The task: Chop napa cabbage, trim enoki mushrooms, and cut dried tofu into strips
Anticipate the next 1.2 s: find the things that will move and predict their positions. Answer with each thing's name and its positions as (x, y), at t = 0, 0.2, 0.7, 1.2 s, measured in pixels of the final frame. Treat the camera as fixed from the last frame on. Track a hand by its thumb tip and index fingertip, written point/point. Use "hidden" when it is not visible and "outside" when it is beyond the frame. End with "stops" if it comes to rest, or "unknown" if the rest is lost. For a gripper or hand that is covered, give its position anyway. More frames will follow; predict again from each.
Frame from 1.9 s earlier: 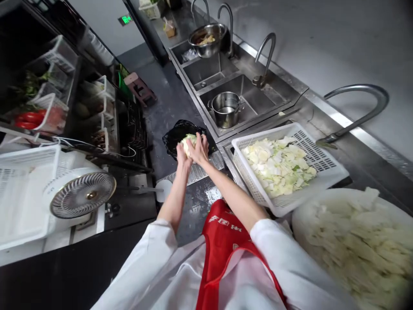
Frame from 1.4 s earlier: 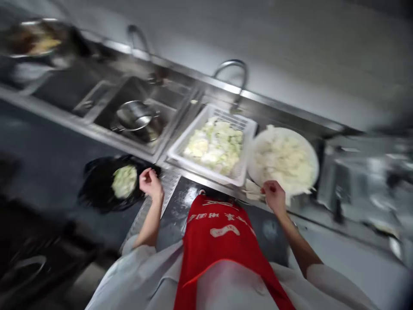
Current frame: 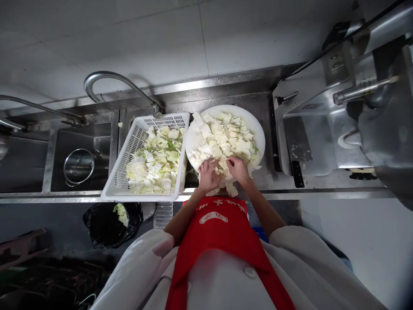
left hand: (219, 175)/(219, 161) (225, 168)/(224, 155) (223, 156)/(217, 161) (227, 135)/(225, 131)
right hand: (228, 160)/(226, 164) (226, 159)/(224, 162) (232, 136)/(235, 129) (240, 135)/(237, 132)

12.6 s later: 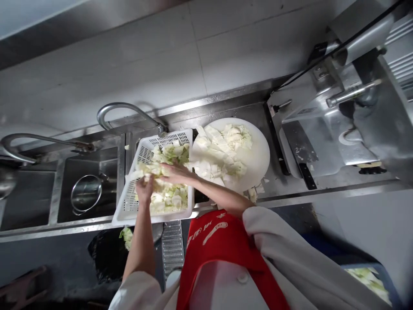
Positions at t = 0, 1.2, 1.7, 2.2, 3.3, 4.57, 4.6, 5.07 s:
right hand: (156, 177)/(156, 166) (163, 216)/(157, 219) (197, 164)/(198, 164) (226, 173)/(226, 168) (223, 198)/(224, 195) (226, 131)/(230, 131) (226, 131)/(230, 131) (222, 133)/(221, 137)

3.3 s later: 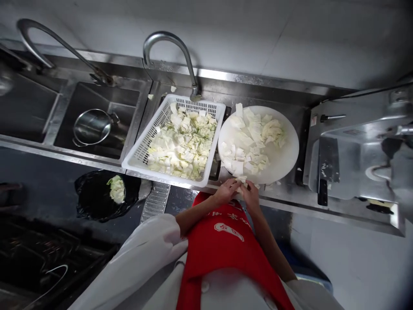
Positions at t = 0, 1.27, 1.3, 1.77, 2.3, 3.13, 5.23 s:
pile of chopped napa cabbage: (252, 142) (255, 140) (256, 141) (256, 141) (185, 142) stops
left hand: (238, 192)/(243, 185) (254, 146)/(252, 127) (255, 146)/(253, 127) (257, 142)/(258, 132) (177, 153)/(175, 149) (259, 159)/(260, 143) (172, 156)/(172, 154)
right hand: (240, 182)/(239, 180) (267, 120)/(268, 123) (267, 120)/(268, 123) (271, 119)/(263, 123) (234, 107)/(242, 101) unknown

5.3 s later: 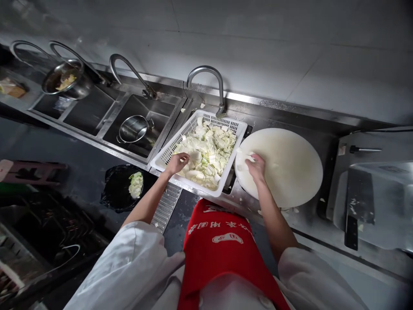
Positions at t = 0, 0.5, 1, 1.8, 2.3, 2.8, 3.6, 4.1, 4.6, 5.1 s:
white plastic colander basket: (202, 152) (202, 152) (202, 152) (202, 152) (202, 152) (202, 152) (200, 151) (187, 166) (166, 172) (162, 168)
left hand: (192, 159)/(192, 158) (178, 152)/(183, 151) (169, 154)/(173, 153) (180, 154)/(186, 152) (183, 154)/(186, 150) (137, 163)/(143, 163) (174, 150)/(175, 146) (154, 169)/(155, 168) (145, 180)/(142, 167) (172, 170)/(171, 158)
right hand: (243, 157)/(244, 156) (220, 160)/(220, 161) (218, 156)/(218, 159) (179, 155)/(185, 156) (187, 144)/(192, 148) (126, 163)/(121, 164) (222, 158)/(230, 152) (214, 192)/(214, 194) (187, 207)/(188, 210) (179, 204)/(179, 207)

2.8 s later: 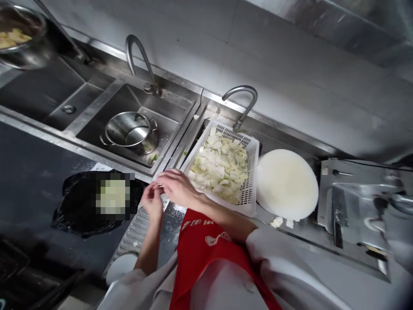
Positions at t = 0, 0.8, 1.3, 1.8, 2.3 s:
white plastic colander basket: (221, 166) (220, 166) (210, 182) (188, 188) (181, 183)
left hand: (162, 182)/(164, 180) (195, 164)/(194, 159) (178, 187)/(176, 185) (170, 202)/(165, 185) (192, 187)/(190, 172)
right hand: (160, 186)/(152, 187) (247, 175)/(252, 170) (243, 211)/(242, 213) (216, 229)/(215, 232) (207, 226)/(206, 230)

